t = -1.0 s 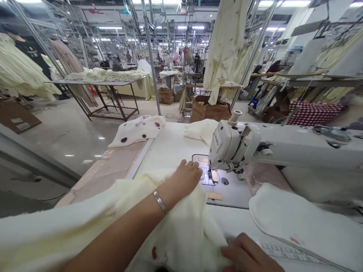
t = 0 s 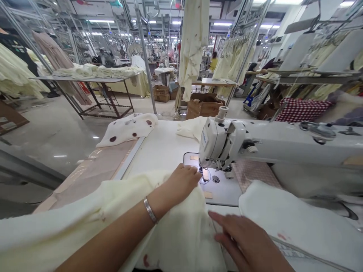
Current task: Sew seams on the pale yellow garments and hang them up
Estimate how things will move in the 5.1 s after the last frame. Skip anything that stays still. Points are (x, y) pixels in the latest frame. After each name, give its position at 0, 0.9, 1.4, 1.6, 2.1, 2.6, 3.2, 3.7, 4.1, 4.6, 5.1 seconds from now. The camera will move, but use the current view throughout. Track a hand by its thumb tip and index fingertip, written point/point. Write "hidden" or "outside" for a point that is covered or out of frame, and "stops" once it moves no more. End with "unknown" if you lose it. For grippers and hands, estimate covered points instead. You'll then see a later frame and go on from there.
pale yellow printed garment: (153, 223) (137, 202) (144, 194) (146, 197) (148, 193) (147, 183) (146, 177) (143, 174) (142, 182) (145, 175) (146, 175)
left hand: (196, 181)/(196, 182) (203, 203)/(203, 183) (206, 201)/(202, 189) (204, 200)/(200, 200) (199, 197)/(205, 193) (197, 175)/(198, 177) (196, 166)/(199, 163) (195, 160)/(198, 160) (195, 191)/(197, 190) (198, 182)/(199, 165) (200, 184)/(200, 187)
right hand: (222, 238)/(209, 220) (222, 178)/(217, 179) (216, 177)/(216, 172) (218, 180)/(216, 178) (211, 220)/(204, 214) (209, 190)/(205, 187) (217, 178)/(217, 184) (201, 200)/(198, 205) (202, 209)/(198, 210) (206, 186)/(203, 188) (208, 188)/(203, 189)

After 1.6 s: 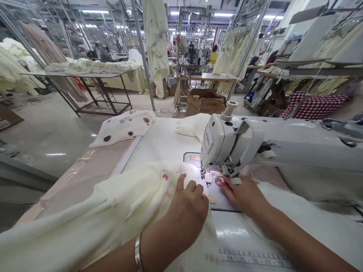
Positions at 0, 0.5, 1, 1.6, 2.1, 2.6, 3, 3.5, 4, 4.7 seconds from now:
pale yellow printed garment: (142, 202) (144, 199) (143, 187) (142, 180) (139, 177) (137, 186) (141, 177) (142, 178) (142, 180) (142, 171)
left hand: (206, 205)/(201, 205) (201, 201)/(207, 198) (198, 177)/(199, 179) (197, 166)/(200, 163) (196, 160)/(198, 159) (196, 195)/(198, 194) (199, 185)/(200, 166) (202, 187)/(201, 190) (204, 187)/(200, 190) (194, 177)/(192, 170)
right hand: (221, 182)/(218, 180) (214, 229)/(206, 221) (211, 194)/(206, 191) (219, 180)/(219, 186) (203, 207)/(199, 211) (204, 216)/(199, 217) (208, 190)/(204, 191) (210, 191)/(205, 193) (216, 183)/(213, 182) (219, 179)/(214, 180)

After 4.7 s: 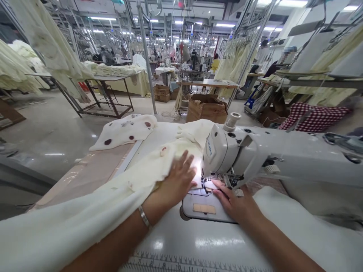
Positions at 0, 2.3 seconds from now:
pale yellow printed garment: (142, 178) (129, 238)
left hand: (194, 185)/(192, 177) (100, 188)/(104, 188)
right hand: (220, 188)/(215, 189) (264, 250)/(245, 214)

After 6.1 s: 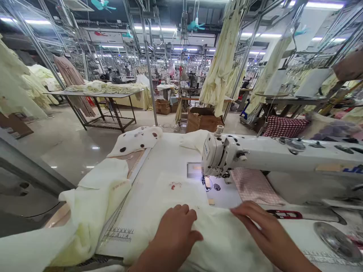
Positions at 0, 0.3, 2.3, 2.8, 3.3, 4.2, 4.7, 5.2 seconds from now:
pale yellow printed garment: (164, 208) (162, 210) (169, 210) (169, 222) (169, 219) (167, 181) (169, 206) (166, 229)
left hand: (197, 230)/(195, 222) (205, 245)/(205, 211) (210, 199)/(207, 187) (212, 232)/(207, 209) (213, 236)/(207, 208) (195, 170)/(198, 160) (189, 165)/(184, 165) (182, 184)/(183, 182)
right hand: (241, 220)/(233, 217) (220, 208)/(219, 216) unknown

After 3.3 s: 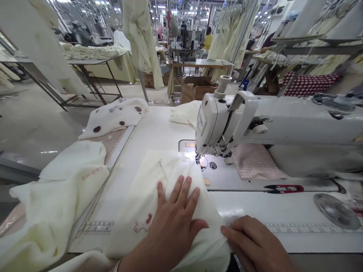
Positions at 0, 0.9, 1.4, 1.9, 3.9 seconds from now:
pale yellow printed garment: (156, 208) (154, 164) (155, 193) (152, 219) outside
left hand: (207, 222)/(200, 191) (187, 149)/(191, 137) (179, 144)/(173, 144) (170, 168)/(171, 165) (147, 241)/(157, 215)
right hand: (235, 236)/(223, 229) (204, 170)/(197, 167) (206, 211)/(203, 196) (209, 213)/(212, 207) unknown

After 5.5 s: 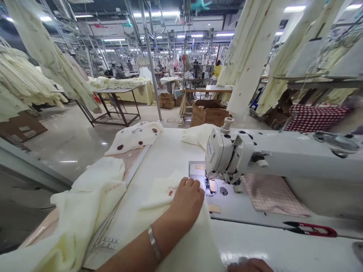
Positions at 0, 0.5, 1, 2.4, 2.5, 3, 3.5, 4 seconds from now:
pale yellow printed garment: (167, 227) (166, 219) (174, 222) (168, 210) (168, 208) (166, 204) (166, 206) (168, 199)
left hand: (205, 201)/(202, 199) (220, 223)/(213, 195) (214, 204)/(208, 202) (224, 267)/(220, 233) (219, 257)/(219, 225) (209, 238)/(210, 242) (221, 222)/(216, 197) (214, 230)/(212, 226)

